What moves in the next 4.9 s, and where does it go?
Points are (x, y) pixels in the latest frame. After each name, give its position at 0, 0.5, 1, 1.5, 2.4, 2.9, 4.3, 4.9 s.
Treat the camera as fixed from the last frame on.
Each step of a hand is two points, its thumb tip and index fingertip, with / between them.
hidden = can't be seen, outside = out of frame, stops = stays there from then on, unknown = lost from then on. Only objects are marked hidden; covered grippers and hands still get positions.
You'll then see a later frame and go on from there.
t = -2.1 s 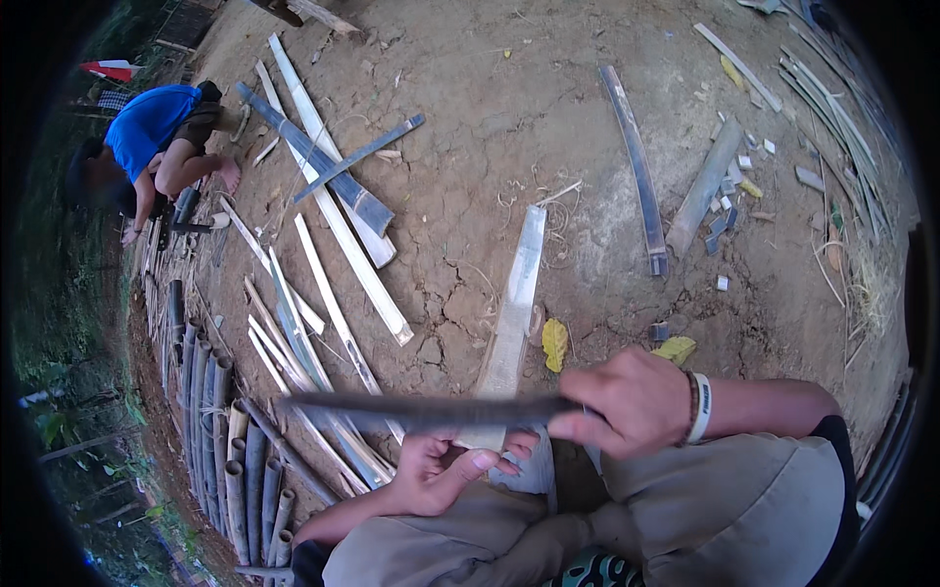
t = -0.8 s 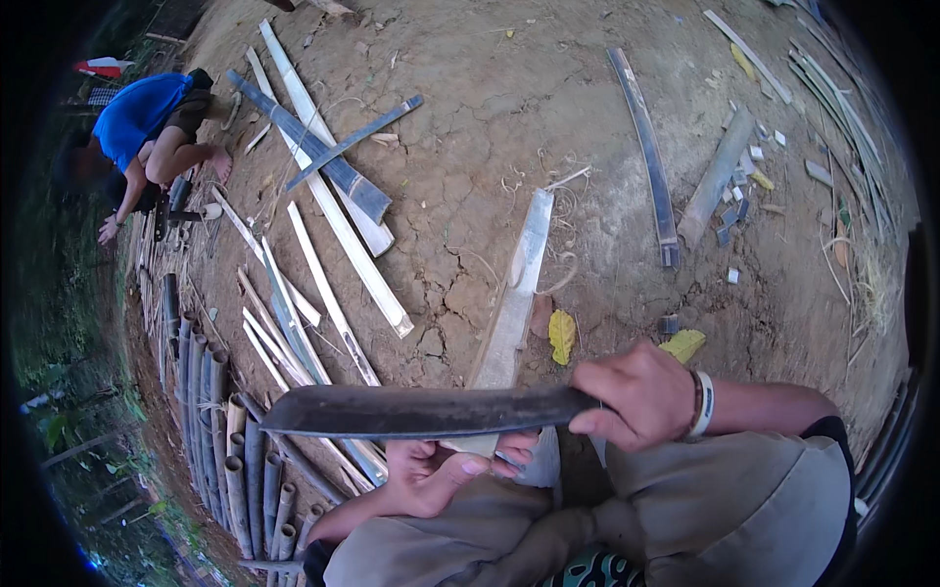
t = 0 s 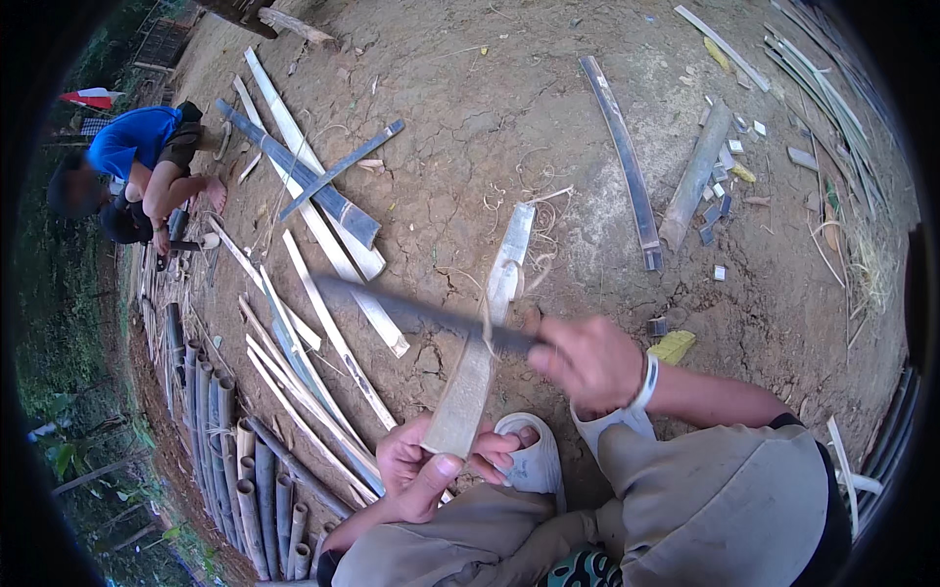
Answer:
dark-bladed machete: (455, 323) (506, 251) (488, 279) (539, 254) (569, 256) (578, 260) (421, 351) (425, 348)
flat bamboo strip, pale on one side and dark on the other: (485, 330) (470, 306) (447, 305) (453, 302) (433, 303) (434, 300) (467, 317) (477, 324)
left hand: (446, 455)/(481, 419) (386, 431)/(436, 403) (347, 418)/(407, 395) (373, 392)/(405, 367) (345, 386)/(390, 367) (343, 389)/(407, 389) (419, 415)/(435, 427) (439, 418)/(451, 437)
right hand: (535, 351)/(555, 345) (550, 293)/(567, 301) (561, 291)/(581, 304) (576, 276)/(590, 297) (588, 284)/(598, 301) (600, 294)/(614, 310) (489, 379)/(525, 365) (496, 381)/(538, 370)

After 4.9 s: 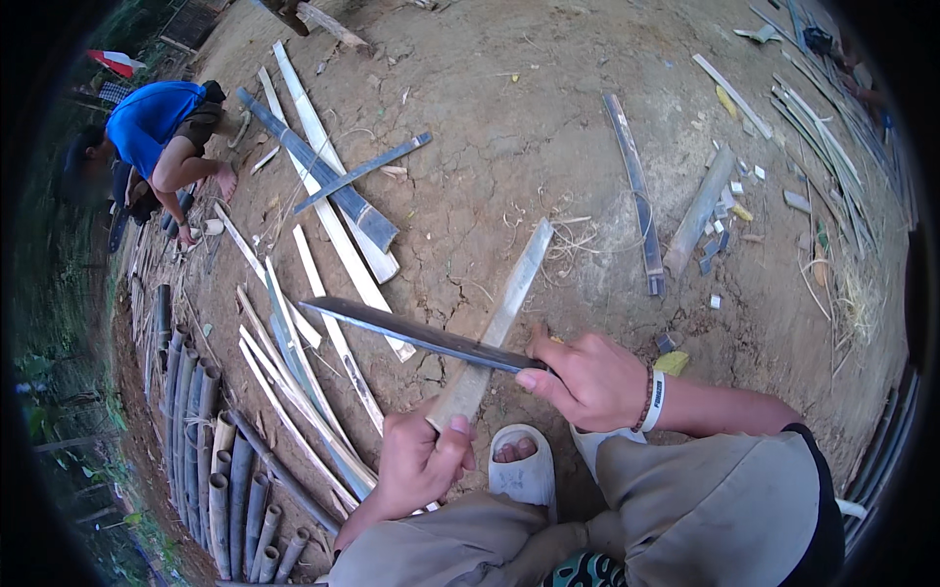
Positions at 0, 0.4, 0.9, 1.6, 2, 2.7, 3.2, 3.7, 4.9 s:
dark-bladed machete: (448, 345) (436, 382) (523, 272) (571, 248) (572, 260) (426, 422) (493, 312) (495, 311) (560, 254)
flat bamboo strip, pale on one side and dark on the other: (498, 326) (493, 326) (495, 329) (490, 321) (476, 315) (478, 317) stops
left hand: (456, 414)/(464, 435) (449, 413)/(466, 438) (460, 421)/(471, 443) (429, 404)/(451, 429) (401, 398)/(431, 422) (418, 404)/(434, 413) (431, 408)/(447, 421) (441, 412)/(447, 422) (416, 397)/(444, 418)
right hand: (517, 378)/(551, 374) (518, 386)/(550, 375) (561, 309)/(583, 314) (594, 273)/(612, 294) (602, 284)/(618, 304) (526, 412)/(548, 395) (545, 356)/(574, 362) (570, 313)/(592, 327) (588, 278)/(607, 295)

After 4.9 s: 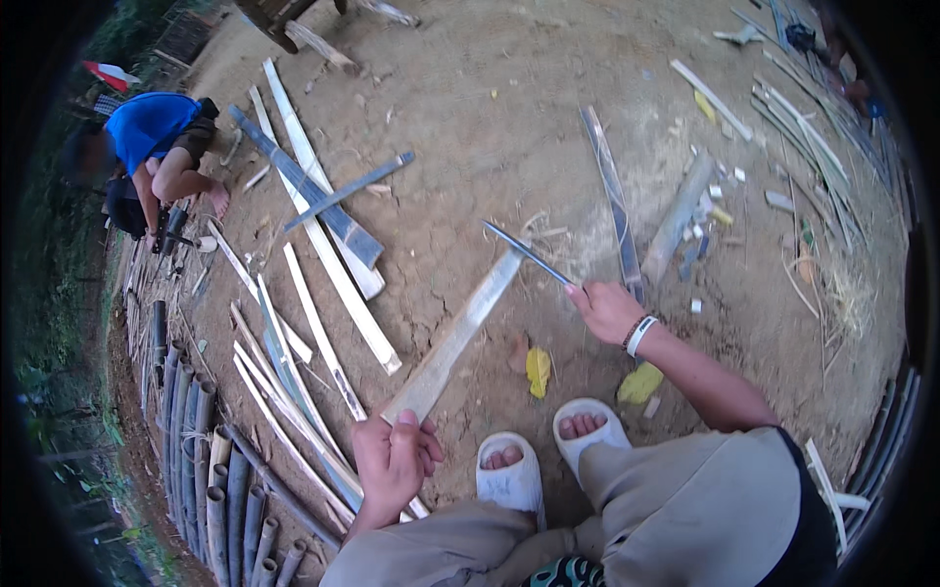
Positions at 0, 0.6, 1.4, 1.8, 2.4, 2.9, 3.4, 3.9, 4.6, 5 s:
dark-bladed machete: (542, 264) (410, 352) (467, 295) (444, 337) (459, 301) (483, 274) (490, 281) (534, 249) (490, 292) (490, 285)
left hand: (399, 403)/(427, 423) (418, 406)/(441, 421) (426, 416)/(448, 429) (406, 412)/(434, 423) (414, 414)/(439, 426) (409, 412)/(435, 428) (402, 414)/(429, 424) (395, 410)/(426, 426) (382, 420)/(411, 446) (361, 411)/(381, 429)
right hand: (569, 288)/(590, 304) (477, 378)/(511, 378) (506, 319)/(535, 335) (492, 364)/(526, 360) (515, 313)/(543, 326) (527, 307)/(552, 322) (545, 295)/(571, 313) (563, 269)/(586, 292) (531, 313)/(558, 325) (527, 315)/(553, 332)

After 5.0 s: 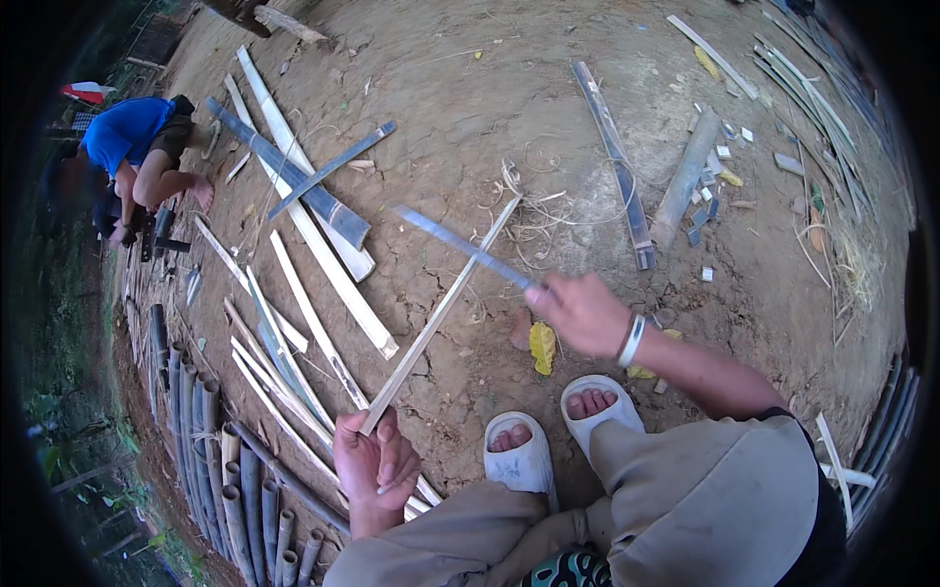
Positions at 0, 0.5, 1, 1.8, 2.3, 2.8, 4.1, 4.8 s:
dark-bladed machete: (485, 260) (422, 387) (429, 385) (453, 365) (480, 292) (529, 223) (433, 397) (484, 286)
flat bamboo strip, pale on one side and dark on the other: (442, 311) (476, 324) (478, 328) (478, 329) (470, 327) stops
left hand: (355, 409)/(377, 429) (429, 416)/(453, 435) (454, 415)/(465, 433) (452, 414)/(462, 434) (444, 415)/(452, 432) (430, 409)/(448, 432) (434, 409)/(462, 420) (426, 400)/(454, 419)
right hand: (527, 292)/(556, 307) (491, 416)/(518, 394) (492, 408)/(526, 386) (515, 384)/(548, 363) (540, 304)/(568, 306) (566, 237)/(597, 257) (499, 409)/(528, 384) (537, 309)/(565, 301)

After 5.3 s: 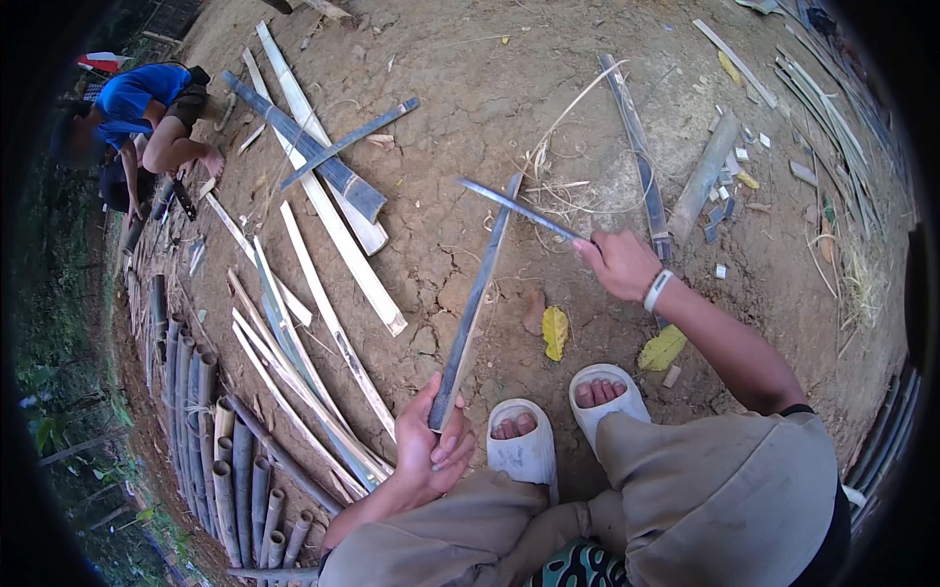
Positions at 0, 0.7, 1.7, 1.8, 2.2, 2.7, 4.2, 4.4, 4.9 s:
dark-bladed machete: (535, 219) (547, 263) (557, 310) (537, 325) (551, 306) (555, 295) (561, 325) (575, 315) (571, 296)
flat bamboo strip, pale on one side and dark on the other: (474, 301) (527, 295) (440, 342) (447, 350) (451, 356) (448, 357) (452, 355) (454, 354) (482, 366)
left hand: (430, 379)/(457, 397) (549, 411)/(562, 410) (430, 346)/(415, 334) (438, 355)/(424, 340) (447, 364)/(432, 348) (447, 363)/(431, 345) (463, 369)/(460, 356) (461, 378)/(459, 364) (467, 409)/(486, 383)
right hand: (577, 242)/(604, 257) (542, 353)/(554, 338) (600, 348)/(614, 340) (592, 364)/(603, 353) (600, 347)/(610, 337) (604, 332)/(613, 323) (621, 356)/(628, 341) (618, 365)/(627, 351) (619, 328)/(626, 315)

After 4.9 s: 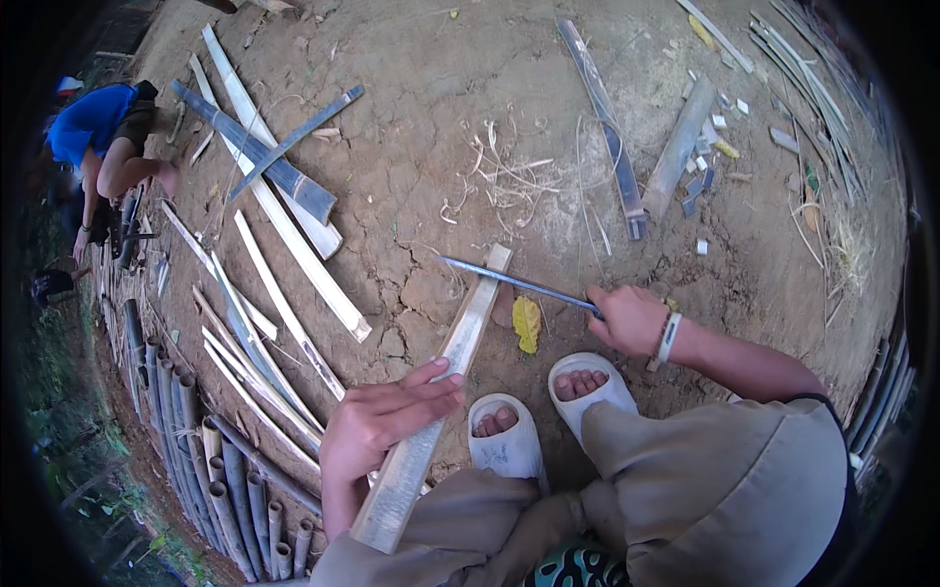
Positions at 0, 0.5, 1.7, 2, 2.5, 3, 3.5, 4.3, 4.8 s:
dark-bladed machete: (538, 289) (553, 271) (495, 338) (522, 298) (536, 264) (557, 261) (558, 274) (560, 252) (653, 105)
flat bamboo strip, pale on one side and dark on the other: (445, 382) (441, 382) (413, 364) (409, 371) (394, 367) (446, 381) (489, 381) (549, 330) (645, 148)
left hand: (435, 428)/(451, 400) (429, 416)/(452, 396) (410, 384)/(391, 389) (402, 391)/(384, 400) (381, 385)/(367, 394) (435, 418)/(435, 417) (487, 430)/(490, 430) (541, 415)/(547, 400) (413, 305)/(411, 295)
right hand: (592, 319)/(599, 304) (603, 303)/(611, 292) (566, 373)/(572, 351) (580, 339)/(584, 323) (582, 305)/(584, 290) (589, 313)/(596, 305) (586, 328)/(595, 326) (560, 343)/(567, 325) (663, 163)/(674, 151)

